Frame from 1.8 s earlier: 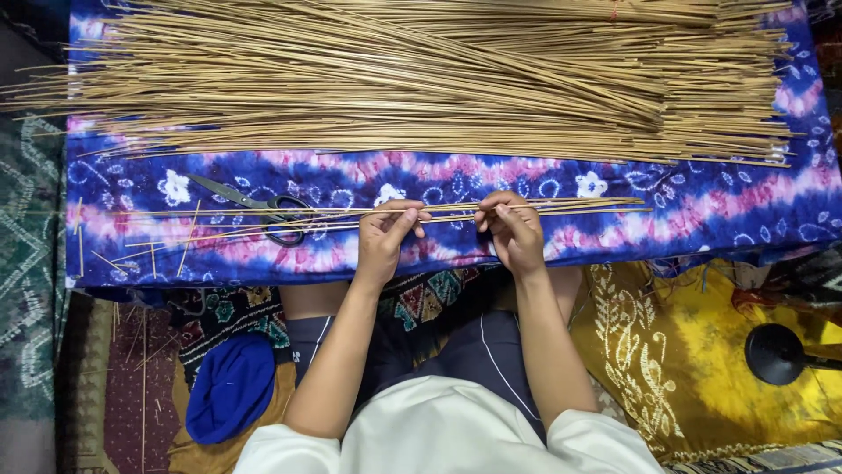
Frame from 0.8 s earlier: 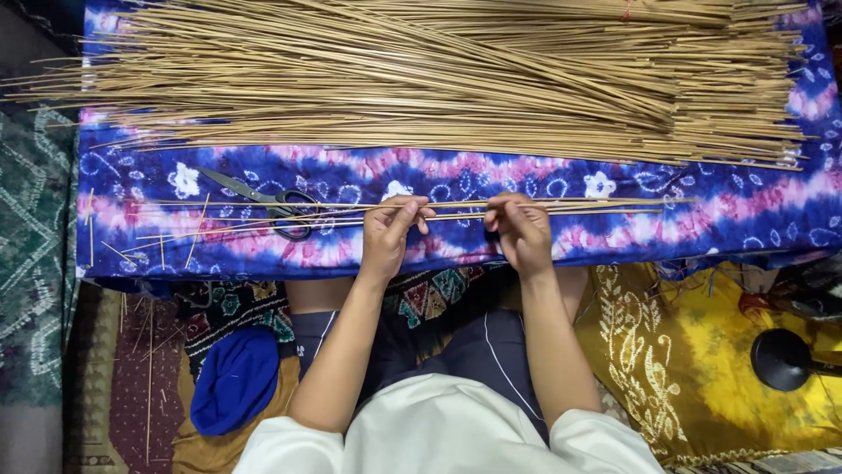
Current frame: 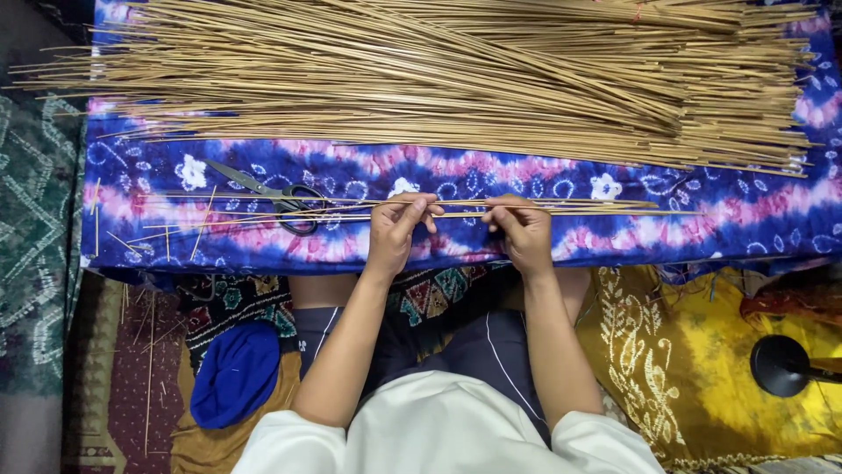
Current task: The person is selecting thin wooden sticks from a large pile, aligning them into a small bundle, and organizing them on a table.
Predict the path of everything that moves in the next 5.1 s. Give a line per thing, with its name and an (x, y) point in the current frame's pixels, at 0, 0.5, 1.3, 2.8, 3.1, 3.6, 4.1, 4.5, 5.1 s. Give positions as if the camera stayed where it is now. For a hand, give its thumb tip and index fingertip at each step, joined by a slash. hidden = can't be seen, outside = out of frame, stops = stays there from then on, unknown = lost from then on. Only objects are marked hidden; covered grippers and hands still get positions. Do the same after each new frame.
small bundle of thin wooden sticks: (403, 211) (403, 211) (404, 203) (411, 234) (414, 222) (392, 216) (388, 213) (383, 214) (375, 214)
left hand: (423, 200)/(435, 196) (423, 202)/(434, 196) (394, 196)/(407, 197) (433, 243)/(427, 229) (442, 233)/(423, 220) (458, 221)/(441, 217) (480, 227)/(464, 220) (485, 229)/(467, 223) (495, 229)/(485, 223)
right hand: (493, 209)/(487, 205) (526, 194)/(517, 198) (544, 217)/(548, 210) (586, 234)/(581, 225) (585, 227)/(582, 217) (702, 222)/(683, 189) (668, 205)/(619, 180) (663, 208)/(608, 184) (629, 196)/(603, 188)

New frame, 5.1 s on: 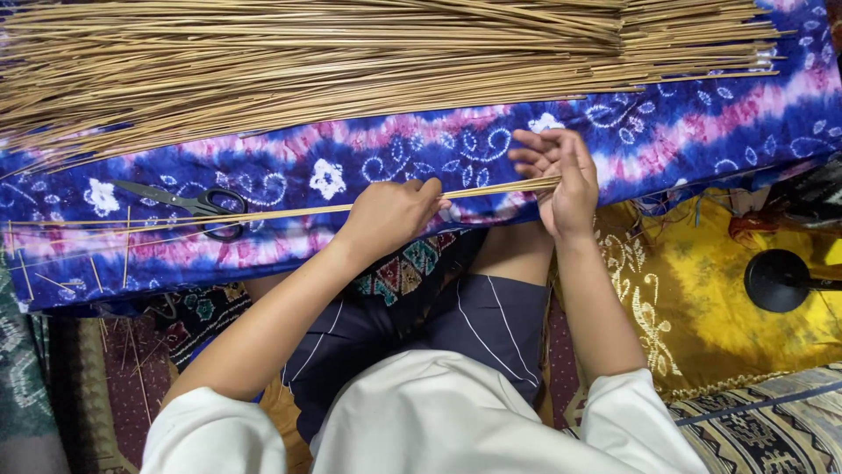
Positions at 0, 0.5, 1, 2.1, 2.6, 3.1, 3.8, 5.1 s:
small bundle of thin wooden sticks: (305, 211) (300, 208) (296, 206) (305, 207) (364, 194) (361, 185) (350, 193) (350, 193)
left hand: (438, 201)/(426, 197) (447, 197)/(434, 192) (460, 197)/(443, 193) (454, 197)/(455, 189) (423, 191)/(416, 186) (401, 182)/(399, 177) (368, 137)/(367, 123) (375, 120)/(375, 121)
right hand: (575, 137)/(548, 132) (602, 149)/(544, 125) (598, 152)/(539, 129) (522, 190)/(511, 182) (508, 181)/(503, 171) (509, 166)/(509, 159) (492, 121)/(493, 111) (460, 116)/(457, 109)

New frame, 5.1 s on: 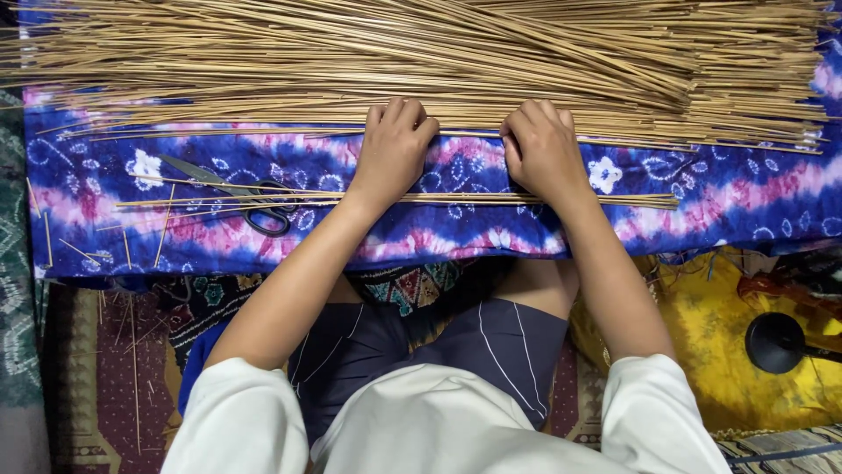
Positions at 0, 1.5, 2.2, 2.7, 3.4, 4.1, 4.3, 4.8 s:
single thin wooden stick: (401, 130) (392, 170) (379, 194) (377, 196) (372, 198) (378, 208) stops
left hand: (429, 132)/(429, 133) (374, 214)/(356, 213) (417, 194)/(424, 187) (418, 192)/(426, 189) (411, 185)/(423, 192) (413, 203)/(424, 198) (417, 199)/(427, 197) (405, 190)/(427, 195)
right hand: (507, 142)/(507, 134) (554, 166)/(537, 165) (516, 192)/(501, 187) (522, 193)/(506, 189) (516, 192)/(501, 188) (519, 196)/(504, 193) stops

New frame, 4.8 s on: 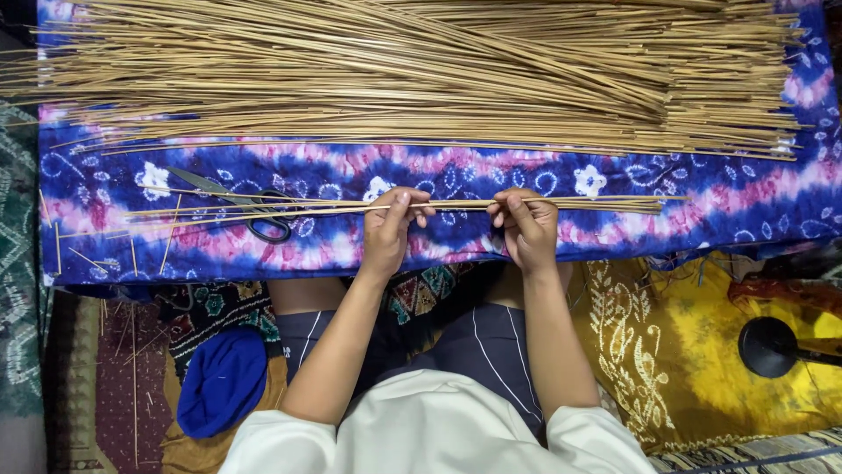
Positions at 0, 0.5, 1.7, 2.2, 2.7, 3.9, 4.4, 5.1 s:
single thin wooden stick: (379, 207) (379, 213) (376, 234) (372, 238) (371, 238) (373, 221) (371, 208) (375, 212)
left hand: (406, 192)/(426, 197) (415, 210)/(430, 204) (438, 222)/(431, 222) (440, 225)/(430, 225) (441, 221)/(435, 224) (435, 215)/(427, 214) (428, 209)/(425, 202) (408, 193)/(423, 204)

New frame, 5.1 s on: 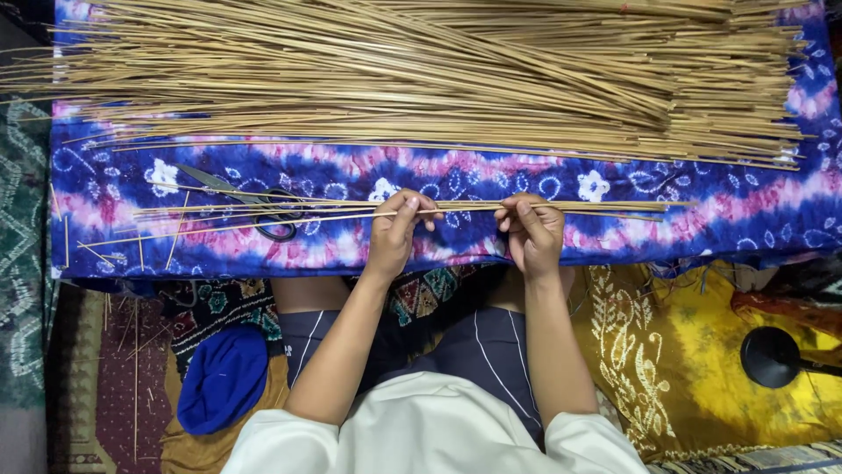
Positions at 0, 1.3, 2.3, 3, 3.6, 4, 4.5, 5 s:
single thin wooden stick: (382, 215) (375, 243) (374, 245) (375, 204) (378, 204) (378, 206) stops
left hand: (415, 196)/(430, 207) (450, 231)/(435, 232) (452, 232)/(431, 234) (424, 207)/(426, 201) (415, 202)/(427, 202) (417, 204)/(423, 203) (418, 207)/(420, 208) (424, 209)/(428, 207)

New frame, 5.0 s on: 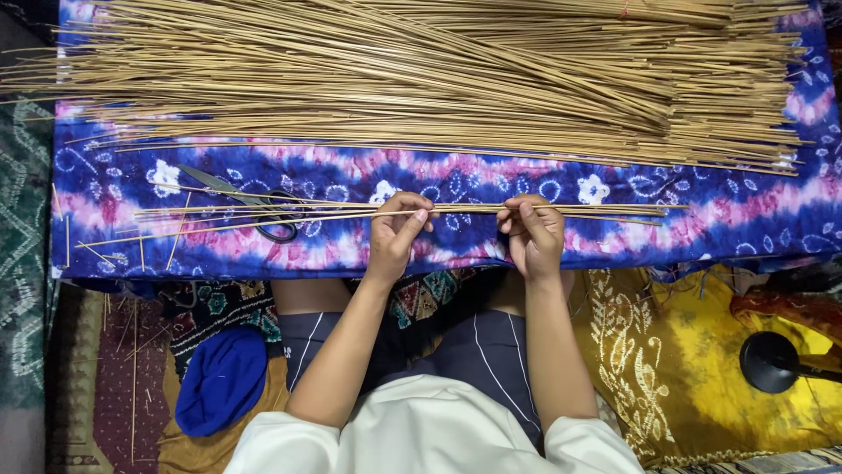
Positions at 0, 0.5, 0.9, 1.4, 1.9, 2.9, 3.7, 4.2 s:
single thin wooden stick: (380, 213) (376, 193) (381, 177) (384, 176) (384, 177) (383, 177) (365, 206) (372, 199)
left hand: (425, 212)/(430, 210) (420, 200)/(414, 194) (428, 189)/(403, 188) (435, 191)/(415, 189) (433, 193)/(414, 192) (437, 191)/(429, 194) (431, 207)/(429, 201) (426, 211)/(401, 209)
right hand: (527, 203)/(511, 203) (520, 215)/(503, 212) (510, 222)/(494, 214) (512, 222)/(496, 213) (510, 221)/(495, 214) (515, 218)/(497, 212) (523, 214)/(507, 211) (519, 218)/(505, 213)

